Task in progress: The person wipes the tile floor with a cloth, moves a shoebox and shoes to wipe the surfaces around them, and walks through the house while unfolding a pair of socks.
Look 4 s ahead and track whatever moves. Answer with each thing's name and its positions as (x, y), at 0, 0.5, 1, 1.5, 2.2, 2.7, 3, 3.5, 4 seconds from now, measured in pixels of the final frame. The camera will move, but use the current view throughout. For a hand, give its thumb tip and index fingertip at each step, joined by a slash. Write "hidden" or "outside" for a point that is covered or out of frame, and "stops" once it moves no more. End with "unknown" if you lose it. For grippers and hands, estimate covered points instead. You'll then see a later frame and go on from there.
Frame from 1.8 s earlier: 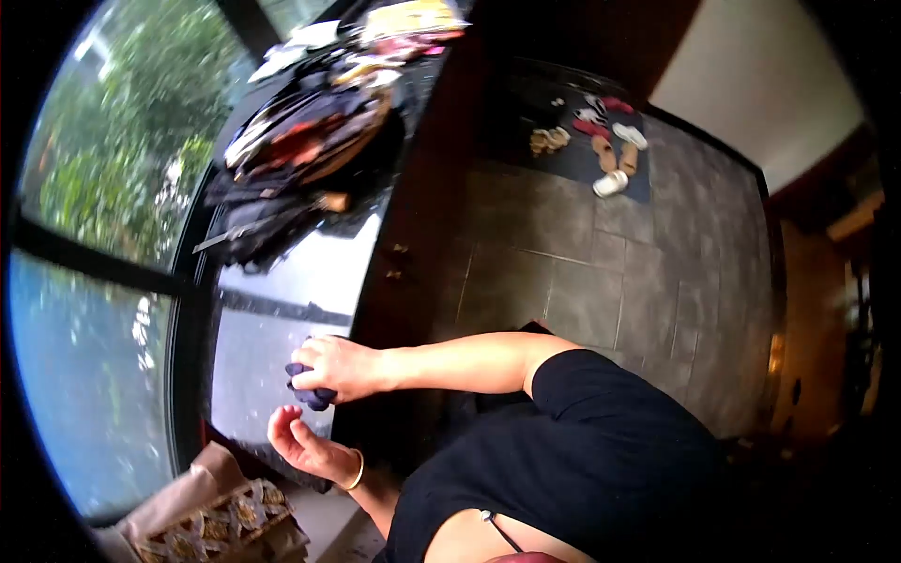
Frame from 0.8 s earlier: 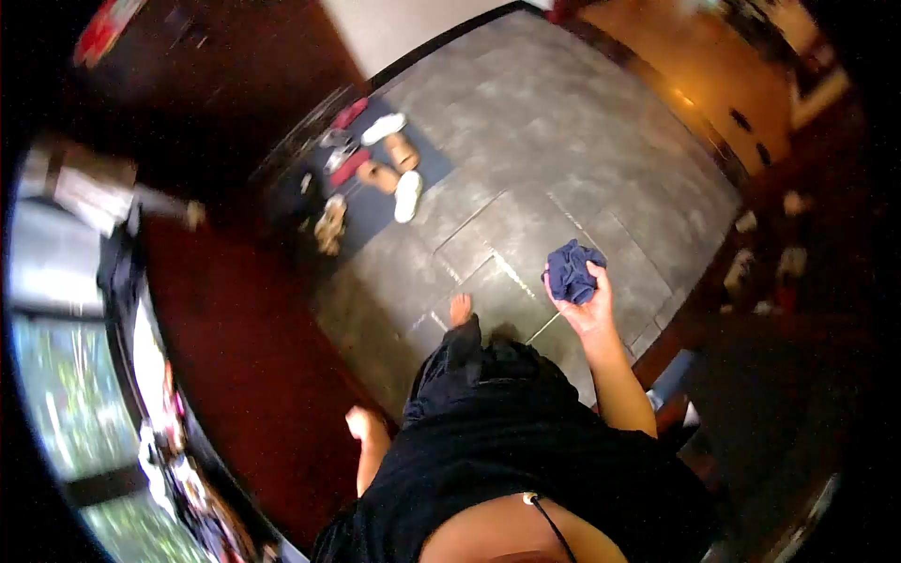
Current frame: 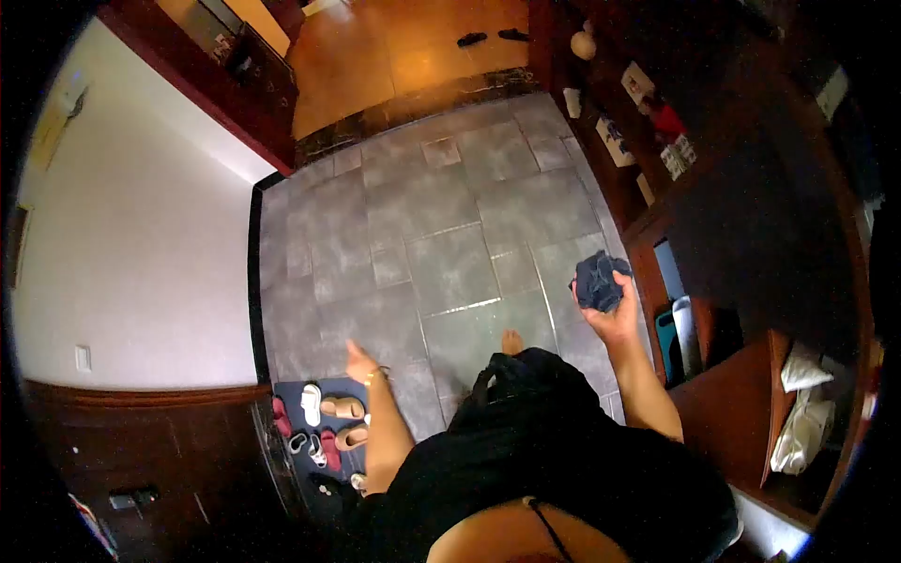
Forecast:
dark blue cloth: (600, 281) (523, 142) (500, 65) outside outside outside outside outside outside
left hand: (351, 345)/(363, 357) (316, 309)/(318, 315) outside outside outside outside outside outside outside
right hand: (616, 275)/(599, 265) (534, 131)/(522, 132) (507, 55)/(505, 59) outside outside outside outside outside outside

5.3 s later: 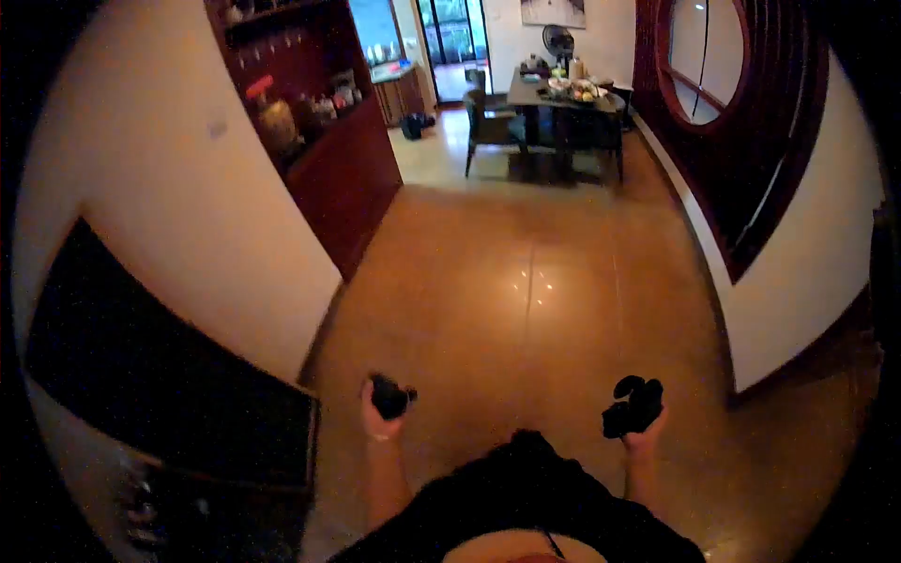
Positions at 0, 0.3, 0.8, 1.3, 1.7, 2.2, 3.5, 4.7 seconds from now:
dark blue cloth: (389, 397) (359, 396) (386, 171) (372, 166) (373, 131) (398, 115) (437, 74) hidden
pair of black socks: (633, 407) (519, 213) (513, 158) (449, 104) (435, 98) (442, 89) (427, 64) (395, 136)
left hand: (365, 383)/(372, 382) (337, 395)/(345, 389) (378, 165)/(382, 169) (363, 162)/(366, 165) (366, 127)/(372, 129) (392, 113)/(396, 114) (426, 81)/(445, 73) (400, 142)/(405, 151)
right hand: (655, 394)/(641, 389) (546, 215)/(536, 217) (541, 171)/(531, 170) (464, 104)/(458, 108) (451, 101)/(445, 103) (459, 96)/(454, 97) (435, 74)/(439, 74) (394, 146)/(402, 152)

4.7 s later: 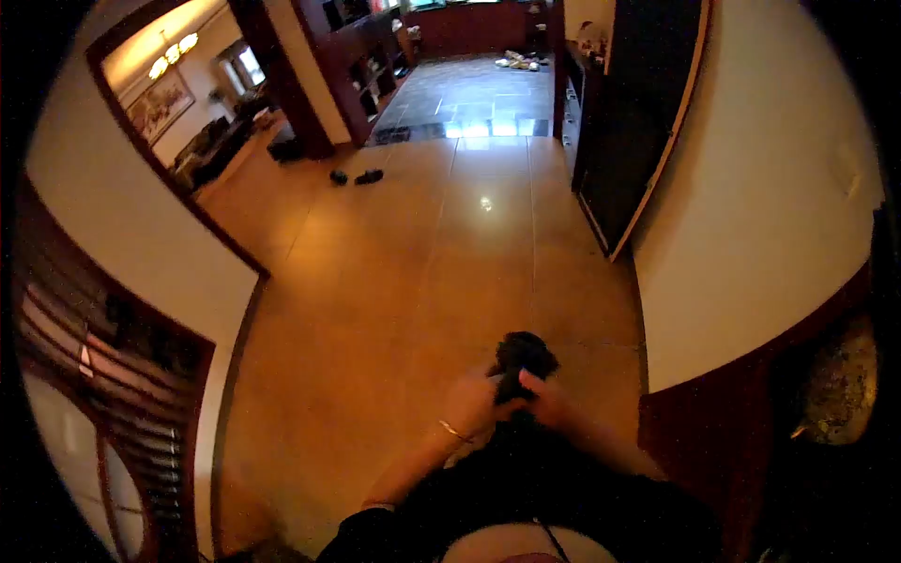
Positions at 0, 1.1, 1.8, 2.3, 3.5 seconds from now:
dark blue cloth: hidden hidden (487, 56) (497, 60) (425, 14)
pair of black socks: (521, 369) (505, 136) (481, 64) (491, 65) (411, 22)
left hand: (520, 393)/(507, 379) (398, 115)/(399, 115) (431, 12)/(434, 10) (420, 1)/(422, 0) (390, 26)/(391, 29)
right hand: (526, 362)/(505, 357) (517, 127)/(509, 130) (488, 57)/(485, 61) (499, 58)/(497, 62) (429, 14)/(426, 14)

